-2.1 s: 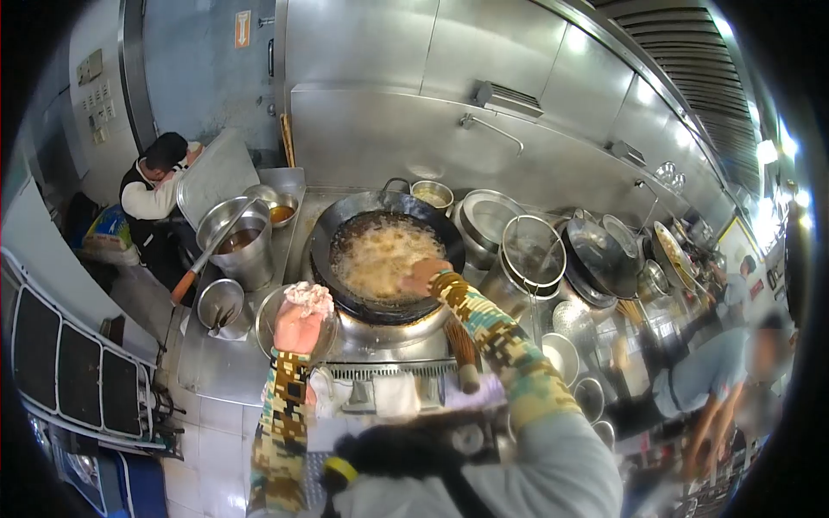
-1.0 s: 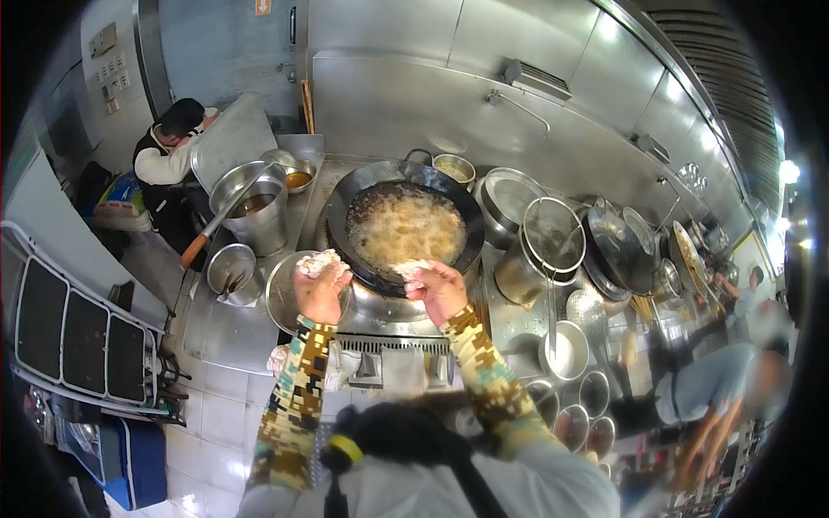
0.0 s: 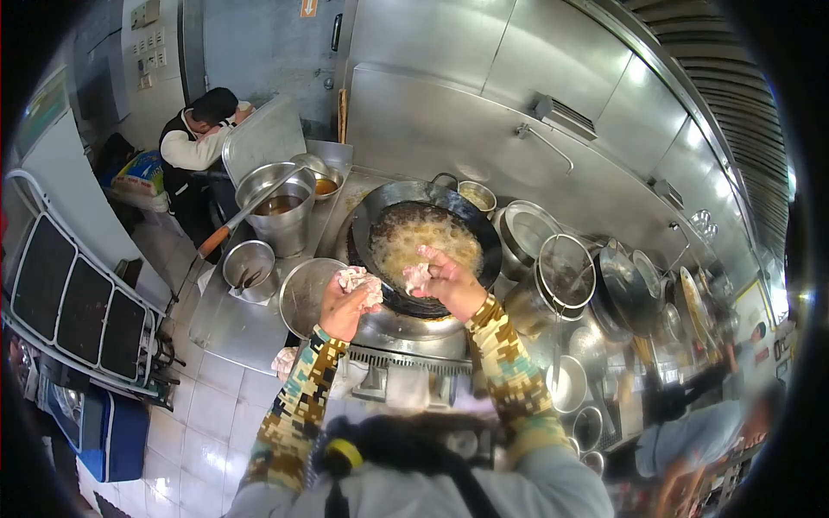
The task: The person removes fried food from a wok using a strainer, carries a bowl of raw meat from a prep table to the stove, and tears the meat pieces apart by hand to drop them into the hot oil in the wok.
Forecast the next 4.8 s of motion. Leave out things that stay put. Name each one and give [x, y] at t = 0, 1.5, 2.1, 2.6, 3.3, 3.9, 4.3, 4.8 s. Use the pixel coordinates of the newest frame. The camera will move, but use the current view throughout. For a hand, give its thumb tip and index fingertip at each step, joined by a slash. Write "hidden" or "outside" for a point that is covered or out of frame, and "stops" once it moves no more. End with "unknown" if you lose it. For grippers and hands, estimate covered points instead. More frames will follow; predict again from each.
handful of raw meat: [360, 284] [368, 291] [373, 284] [347, 281] [356, 289] [390, 306] [373, 294] [327, 296]
raw meat piece: hidden hidden hidden hidden hidden hidden [421, 282] [426, 215]
left hand: [368, 285]/[365, 272] [372, 299]/[368, 275] [376, 284]/[374, 279] [330, 274]/[346, 270] [359, 292]/[366, 281] [395, 312]/[402, 303] [382, 295]/[383, 286] [344, 303]/[332, 284]
right hand: [423, 279]/[416, 251] [446, 277]/[448, 272] [442, 285]/[438, 285] [487, 225]/[481, 236] [422, 317]/[420, 312] [409, 311]/[394, 288] [427, 285]/[419, 283] [420, 203]/[423, 207]

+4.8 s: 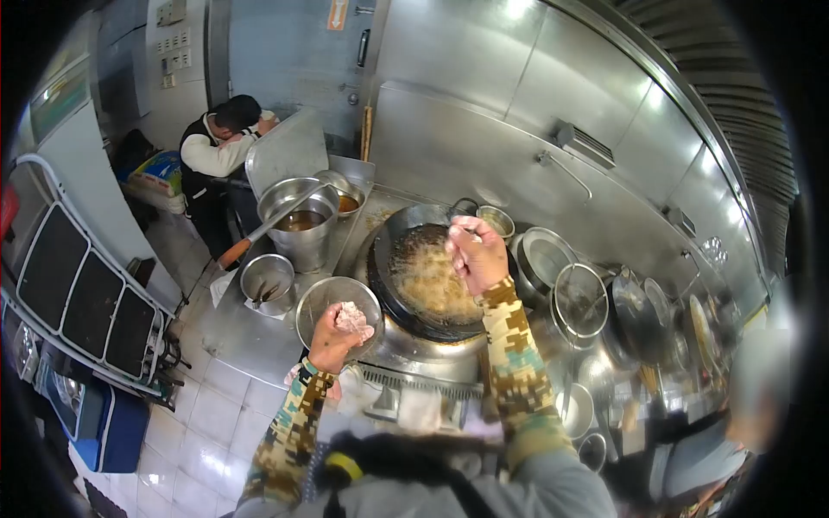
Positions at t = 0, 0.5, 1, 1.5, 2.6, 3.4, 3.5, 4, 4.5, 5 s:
handful of raw meat: [351, 320] [336, 324] [390, 314] [420, 315] [387, 317] [416, 328] [423, 327] [431, 329] [413, 310] [410, 310]
left hand: [368, 328]/[355, 308] [339, 334]/[349, 322] [400, 312]/[404, 314] [423, 319]/[428, 318] [389, 317]/[394, 312] [423, 329]/[424, 338] [427, 330]/[426, 337] [435, 336]/[435, 328] [422, 319]/[427, 313] [418, 316]/[421, 309]
right hand: [450, 234]/[453, 238] [371, 267]/[368, 261] [427, 317]/[422, 314] [440, 330]/[436, 316] [492, 298]/[493, 292] [438, 336]/[432, 322] [449, 328]/[442, 321] [442, 337]/[434, 328] [470, 311]/[460, 315] [462, 316]/[455, 316]

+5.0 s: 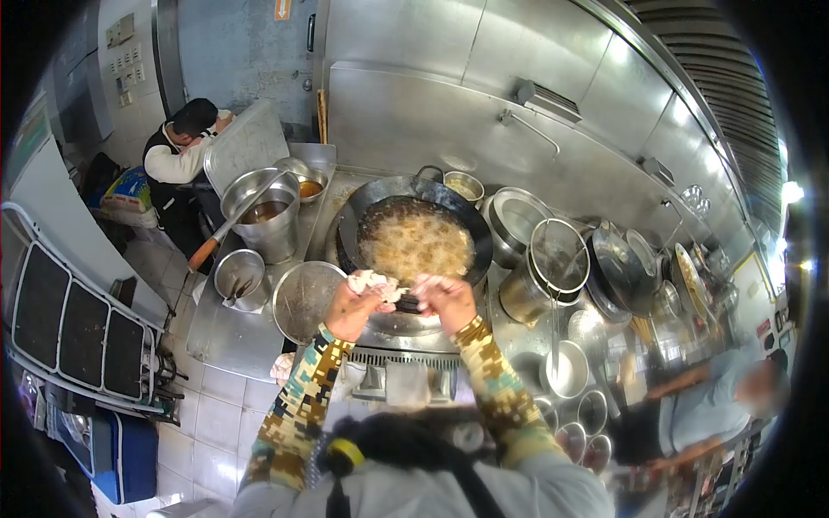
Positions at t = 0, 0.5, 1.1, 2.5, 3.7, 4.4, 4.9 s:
handful of raw meat: [373, 284] [361, 291] [370, 292] [380, 291] [386, 341] [349, 319] [349, 334]
left hand: [381, 289]/[384, 280] [367, 294]/[370, 285] [377, 295]/[383, 293] [387, 293]/[387, 290] [393, 328]/[403, 313] [354, 307]/[363, 299] [352, 318]/[363, 307]
right hand: [428, 283]/[421, 284] [421, 256]/[434, 254] [401, 299]/[394, 292] [427, 294]/[408, 284] [425, 277]/[421, 265] [417, 274]/[412, 277] [363, 299]/[354, 288]

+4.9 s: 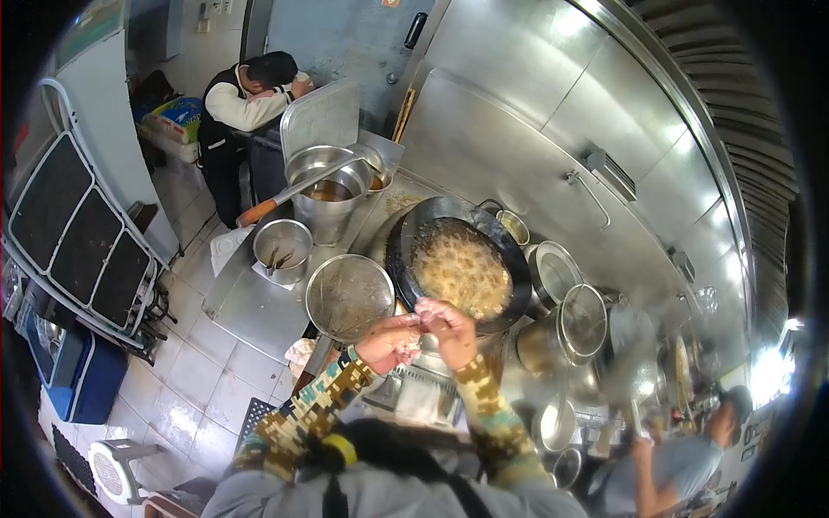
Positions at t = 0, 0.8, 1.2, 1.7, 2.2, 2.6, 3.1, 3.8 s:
handful of raw meat: [407, 346] [323, 302] [388, 308] [450, 302] [444, 312] [450, 304] hidden hidden
left hand: [415, 332]/[427, 324] [334, 310]/[331, 287] [397, 317]/[393, 285] [430, 311]/[428, 297] [432, 319]/[440, 305] [383, 298]/[386, 286] [295, 321]/[289, 301] [352, 355]/[362, 336]
right hand: [430, 317]/[424, 303] [413, 233]/[412, 222] [400, 330]/[398, 311] [471, 291]/[447, 293] [443, 311]/[437, 300] [451, 301]/[447, 290] [433, 237]/[441, 235] [432, 307]/[435, 301]

